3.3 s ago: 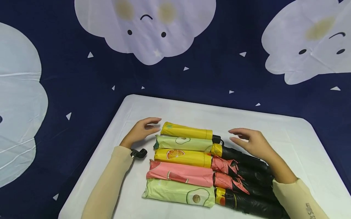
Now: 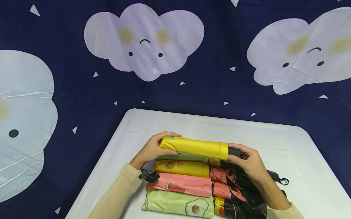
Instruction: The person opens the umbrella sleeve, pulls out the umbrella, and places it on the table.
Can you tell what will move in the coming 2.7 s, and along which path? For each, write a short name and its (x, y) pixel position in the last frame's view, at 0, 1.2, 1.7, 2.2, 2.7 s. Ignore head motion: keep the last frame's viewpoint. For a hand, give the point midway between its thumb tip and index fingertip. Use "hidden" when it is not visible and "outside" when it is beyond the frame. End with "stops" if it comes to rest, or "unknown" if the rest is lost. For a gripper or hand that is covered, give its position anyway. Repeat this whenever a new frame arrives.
yellow umbrella sleeve: (194, 147) (177, 141) (171, 137) (172, 135) (179, 142)
black folded umbrella with yellow tip: (234, 152) (229, 150) (237, 147) (247, 150) (243, 154)
left hand: (177, 143) (161, 138) (153, 135) (158, 133) (165, 138)
right hand: (229, 151) (245, 152) (263, 152) (274, 155) (268, 158)

